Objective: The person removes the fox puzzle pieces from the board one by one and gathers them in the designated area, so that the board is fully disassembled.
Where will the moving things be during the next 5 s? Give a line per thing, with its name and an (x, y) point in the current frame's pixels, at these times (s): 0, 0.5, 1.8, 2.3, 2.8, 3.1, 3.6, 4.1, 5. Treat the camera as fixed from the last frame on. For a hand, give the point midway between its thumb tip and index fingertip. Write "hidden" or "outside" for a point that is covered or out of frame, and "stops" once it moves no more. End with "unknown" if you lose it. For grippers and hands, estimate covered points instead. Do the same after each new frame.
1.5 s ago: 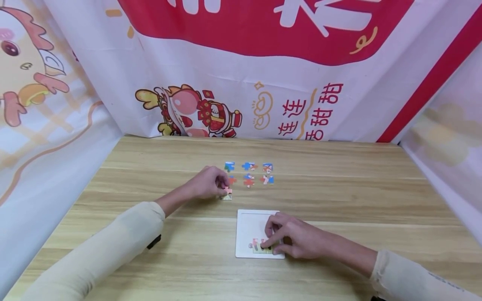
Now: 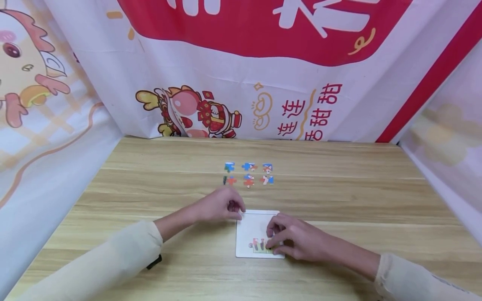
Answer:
puzzle piece with fox legs: (260, 246) (260, 246) (261, 246) (261, 246) (260, 246) (261, 246) (261, 245) (260, 234) (248, 196)
left hand: (240, 215) (249, 232) (252, 244) (253, 244) (253, 244) (253, 244) (254, 240) (253, 230) (244, 192)

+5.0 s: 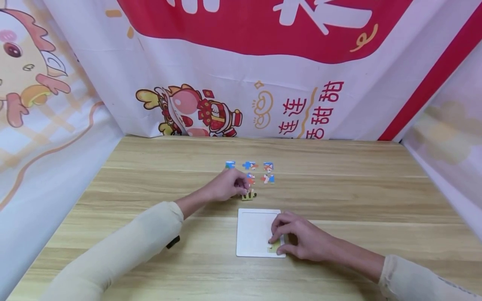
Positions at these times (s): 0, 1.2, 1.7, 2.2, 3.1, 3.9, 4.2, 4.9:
yellow-green corner puzzle piece: (274, 247) (274, 247) (274, 247) (274, 247) (274, 247) (274, 246) (274, 245) (272, 213)
left hand: (244, 191) (245, 191) (246, 201) (242, 227) stops
right hand: (270, 249) (269, 248) (270, 248) (268, 246) (268, 245) (268, 246) (268, 245) (267, 208)

